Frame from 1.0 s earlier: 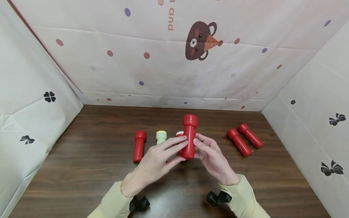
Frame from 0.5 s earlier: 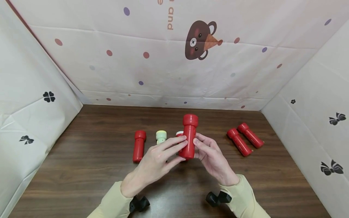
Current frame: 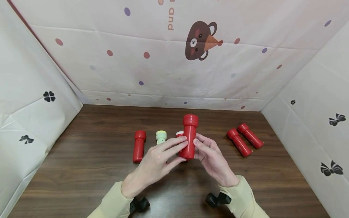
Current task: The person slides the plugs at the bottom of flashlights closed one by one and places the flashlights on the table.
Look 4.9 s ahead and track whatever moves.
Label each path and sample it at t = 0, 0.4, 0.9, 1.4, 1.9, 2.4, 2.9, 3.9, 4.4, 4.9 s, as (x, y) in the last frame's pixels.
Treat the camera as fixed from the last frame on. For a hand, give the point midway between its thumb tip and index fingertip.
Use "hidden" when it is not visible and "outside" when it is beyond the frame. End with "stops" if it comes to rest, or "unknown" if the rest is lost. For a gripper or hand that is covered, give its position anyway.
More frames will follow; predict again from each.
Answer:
red flashlight: (189, 136) (189, 136) (188, 136) (189, 136) (188, 137) (187, 137) (189, 137) (189, 138) (191, 137) (197, 134)
left hand: (188, 154) (188, 154) (188, 154) (188, 154) (189, 154) (189, 153) (189, 154) (186, 130) (191, 125) (196, 121)
right hand: (191, 138) (190, 138) (190, 139) (190, 139) (189, 139) (189, 139) (190, 139) (191, 138) (193, 138) (199, 134)

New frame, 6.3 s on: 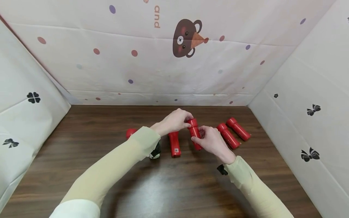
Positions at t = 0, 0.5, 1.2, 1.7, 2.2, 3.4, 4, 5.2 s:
red flashlight: (195, 134) (193, 138) (193, 140) stops
left hand: (193, 124) (192, 130) (192, 132) (192, 132) (191, 131) (195, 129) (202, 130) (210, 137)
right hand: (196, 136) (195, 140) (194, 142) (194, 143) (193, 142) (202, 136) (223, 134) (225, 133)

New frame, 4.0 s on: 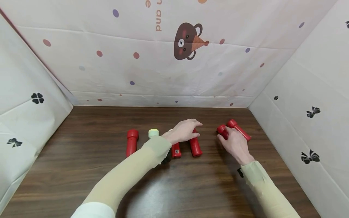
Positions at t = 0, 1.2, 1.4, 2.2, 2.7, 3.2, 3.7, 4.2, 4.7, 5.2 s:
red flashlight: (228, 137) (224, 135) (222, 132) (218, 124) (209, 122) (197, 124) (189, 127) (187, 129) stops
left hand: (202, 131) (210, 138) (210, 138) (214, 137) (205, 138) (194, 141) (187, 144) (185, 147) stops
right hand: (224, 135) (225, 134) (223, 130) (220, 121) (212, 119) (199, 123) (191, 126) (189, 129) (187, 130) (186, 130)

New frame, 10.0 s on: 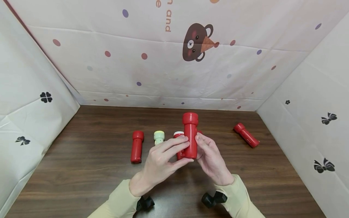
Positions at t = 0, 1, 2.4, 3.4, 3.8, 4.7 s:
red flashlight: (190, 136) (194, 135) (209, 134) (223, 137) (223, 141) (223, 145)
left hand: (193, 154) (190, 138) (208, 123) (219, 126) (220, 131) (220, 136)
right hand: (192, 135) (195, 134) (210, 134) (223, 137) (225, 141) (224, 146)

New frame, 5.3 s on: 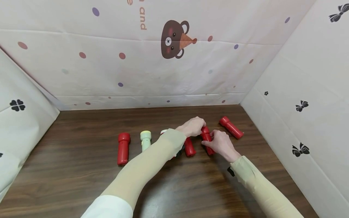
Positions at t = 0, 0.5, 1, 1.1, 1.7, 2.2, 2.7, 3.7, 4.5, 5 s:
red flashlight: (231, 128) (231, 128) (231, 128) (231, 128) (231, 128) (230, 128) (230, 127) (227, 124) (220, 118) (219, 117)
left hand: (204, 131) (203, 131) (205, 132) (205, 132) (208, 127) (208, 126) (208, 128) (212, 131) stops
right hand: (209, 141) (209, 141) (209, 140) (210, 139) (219, 131) (228, 126) (232, 128) (228, 124) (222, 116) (221, 115)

